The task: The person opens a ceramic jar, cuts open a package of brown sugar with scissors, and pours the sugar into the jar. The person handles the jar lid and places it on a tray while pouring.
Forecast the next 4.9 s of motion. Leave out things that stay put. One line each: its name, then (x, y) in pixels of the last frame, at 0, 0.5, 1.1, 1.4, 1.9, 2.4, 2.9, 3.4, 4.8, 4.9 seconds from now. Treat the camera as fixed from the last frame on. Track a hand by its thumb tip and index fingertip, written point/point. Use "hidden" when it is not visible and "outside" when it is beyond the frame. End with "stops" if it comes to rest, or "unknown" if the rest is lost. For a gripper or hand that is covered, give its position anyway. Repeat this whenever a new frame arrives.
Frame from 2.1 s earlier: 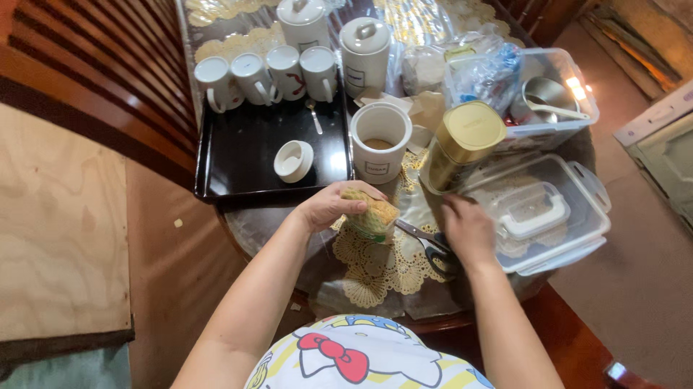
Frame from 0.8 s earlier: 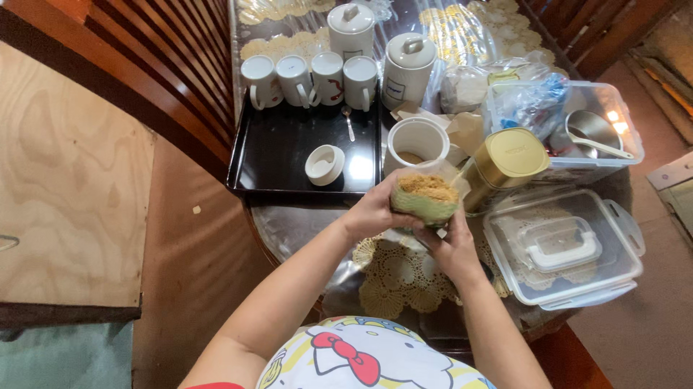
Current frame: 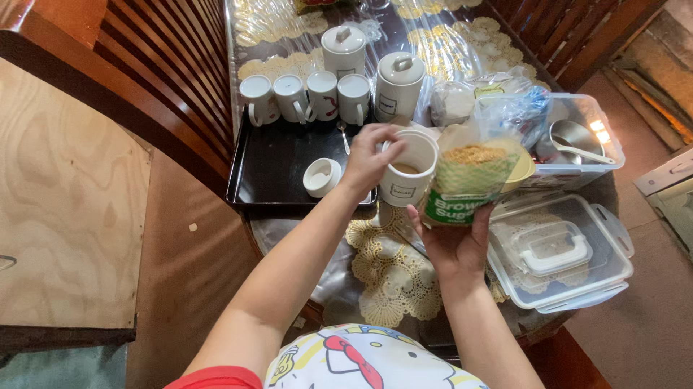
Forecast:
brown sugar bag: (468, 178) (475, 168) (482, 97) (494, 88) (487, 84) (457, 79) (465, 46) (474, 32) (442, 129) (443, 129)
open white ceramic sugar jar: (408, 168) (408, 168) (408, 168) (408, 168) (406, 169) (399, 171) (401, 180) stops
black serving tray: (303, 158) (302, 157) (303, 145) (303, 137) stops
left hand: (408, 153)/(402, 137) (378, 204)/(369, 187) (376, 190)/(371, 188) (373, 183)/(367, 180) (419, 204)/(377, 145) (411, 194)/(372, 134) (446, 48)/(436, 18) (455, 8)/(459, 24) (411, 122)/(416, 122) (411, 125)/(416, 122)
right hand: (491, 206)/(457, 179) (495, 199)/(457, 176) (505, 128)/(460, 109) (522, 116)/(474, 99) (515, 113)/(468, 98) (497, 96)/(453, 88) (525, 46)/(472, 50) (527, 47)/(482, 65) (456, 99)/(473, 76) (455, 99)/(473, 76)

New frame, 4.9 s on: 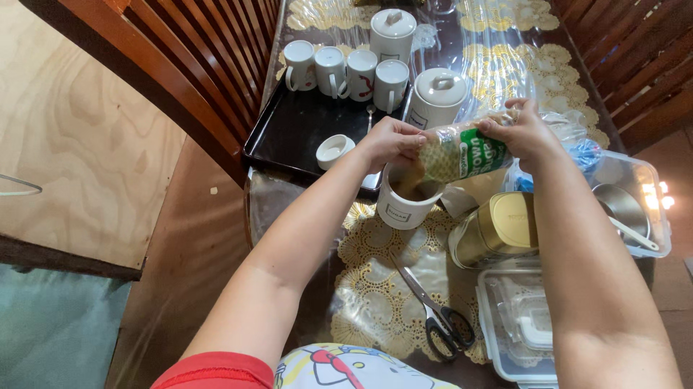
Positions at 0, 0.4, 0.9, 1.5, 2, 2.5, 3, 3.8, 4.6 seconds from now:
brown sugar bag: (459, 152) (458, 152) (450, 150) (446, 150) stops
left hand: (424, 141)/(431, 139) (422, 142)/(428, 143) (415, 140)/(422, 146) (416, 155)/(415, 144) (411, 157)/(416, 145) (413, 156)/(419, 146) (415, 153)/(421, 147) (413, 143)/(420, 147) (406, 133)/(417, 137)
right hand: (480, 124)/(509, 102) (477, 121)/(507, 99) (468, 120)/(500, 92) (456, 125)/(493, 98) (443, 126)/(476, 100) (446, 127)/(477, 103) (450, 128)/(480, 107) stops

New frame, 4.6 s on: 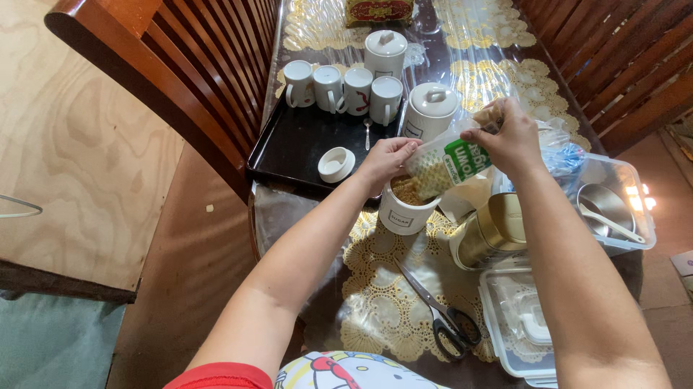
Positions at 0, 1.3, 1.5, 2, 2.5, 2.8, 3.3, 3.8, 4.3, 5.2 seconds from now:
brown sugar bag: (453, 158) (450, 157) (445, 152) (453, 148) (461, 152) (463, 152) (461, 152) (456, 148) (460, 149) (461, 144)
left hand: (415, 143)/(425, 147) (417, 145)/(429, 151) (414, 142)/(431, 144) (411, 137)/(429, 146) (409, 134)/(426, 148) (406, 135)/(425, 144) (404, 136)/(421, 144) (404, 139)/(420, 148) (393, 135)/(410, 140) (395, 159)/(408, 147)
right hand: (461, 134)/(487, 116) (474, 163)/(483, 132) (474, 143)/(498, 128) (467, 138)/(497, 134) (481, 136)/(503, 131) (486, 136)/(504, 131) (488, 134)/(500, 131) (485, 132)/(490, 128) (492, 134)/(490, 131) (499, 131)/(495, 130)

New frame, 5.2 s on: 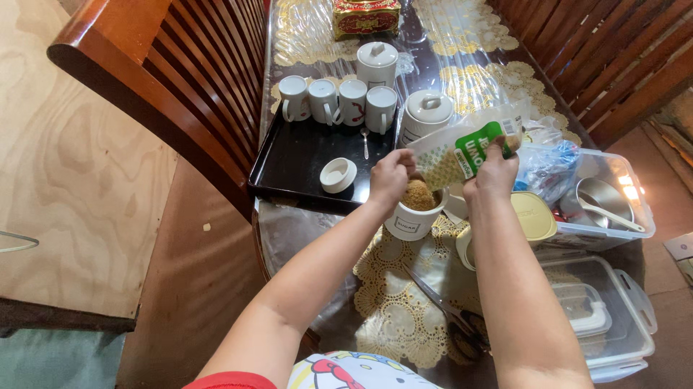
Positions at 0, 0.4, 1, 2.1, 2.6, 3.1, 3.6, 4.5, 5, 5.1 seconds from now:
left hand: (401, 166)/(412, 154) (405, 151)/(411, 154) (392, 151)/(407, 150) (411, 159)/(422, 151) (427, 173)/(438, 163) (430, 182)/(441, 178) (443, 217)/(424, 161) (445, 229)/(430, 162) (445, 219)/(424, 156) (444, 218)/(423, 156)
right hand: (501, 133)/(496, 132) (487, 131)/(492, 131) (499, 135)/(494, 134) (486, 151)/(475, 140) (492, 148)/(479, 137) (491, 147)/(478, 136) (492, 145)/(479, 135) (484, 149)/(471, 139) stops

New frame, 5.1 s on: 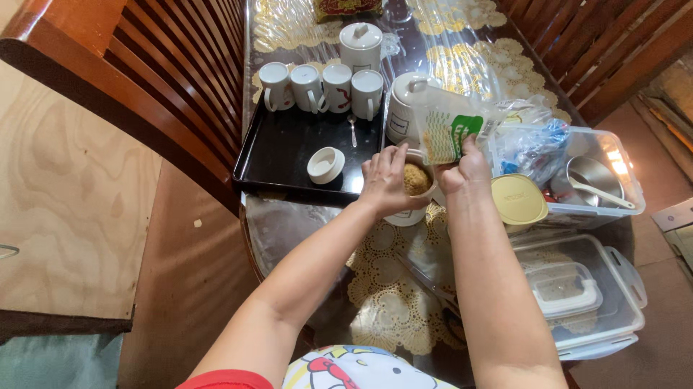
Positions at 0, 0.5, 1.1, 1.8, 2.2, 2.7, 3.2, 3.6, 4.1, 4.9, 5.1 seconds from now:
brown sugar bag: (455, 125) (457, 127) (460, 125) (460, 124) (463, 130) (451, 135) (444, 137) stops
left hand: (428, 204)/(405, 142) (431, 203)/(410, 140) (433, 209)/(413, 142) (437, 211)/(420, 144) (428, 215)/(409, 139) (404, 147)/(399, 133) (400, 146)/(400, 154) (396, 146)/(397, 154) (393, 143)/(396, 152) stops
right hand: (472, 134)/(458, 123) (477, 132)/(463, 122) (479, 129)/(465, 118) (487, 126)/(469, 116) (494, 122)/(475, 114) (483, 119)/(491, 117) (480, 112)/(496, 115) (478, 115)/(512, 115) (480, 113)/(509, 107) stops

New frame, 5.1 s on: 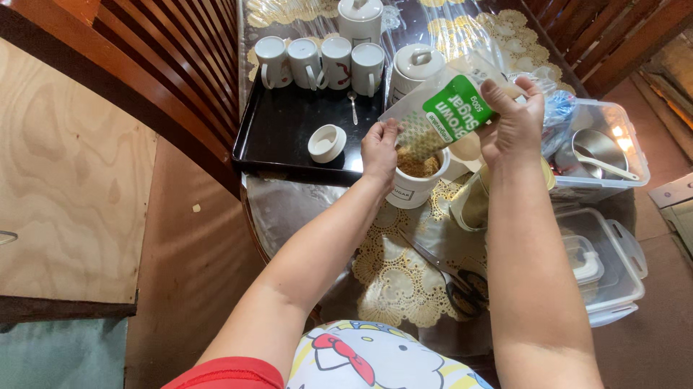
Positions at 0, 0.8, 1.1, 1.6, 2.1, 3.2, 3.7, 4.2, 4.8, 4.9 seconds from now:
left hand: (391, 119)/(401, 130) (391, 119)/(404, 126) (387, 118)/(405, 124) (384, 119)/(402, 120) (382, 119)/(399, 117) stops
right hand: (492, 81)/(518, 76) (500, 93)/(490, 89) (509, 84)/(503, 87) (509, 82)/(505, 80) (511, 79)/(509, 82) (506, 71)/(499, 67) (504, 72)/(496, 66) (501, 72)/(494, 65) stops

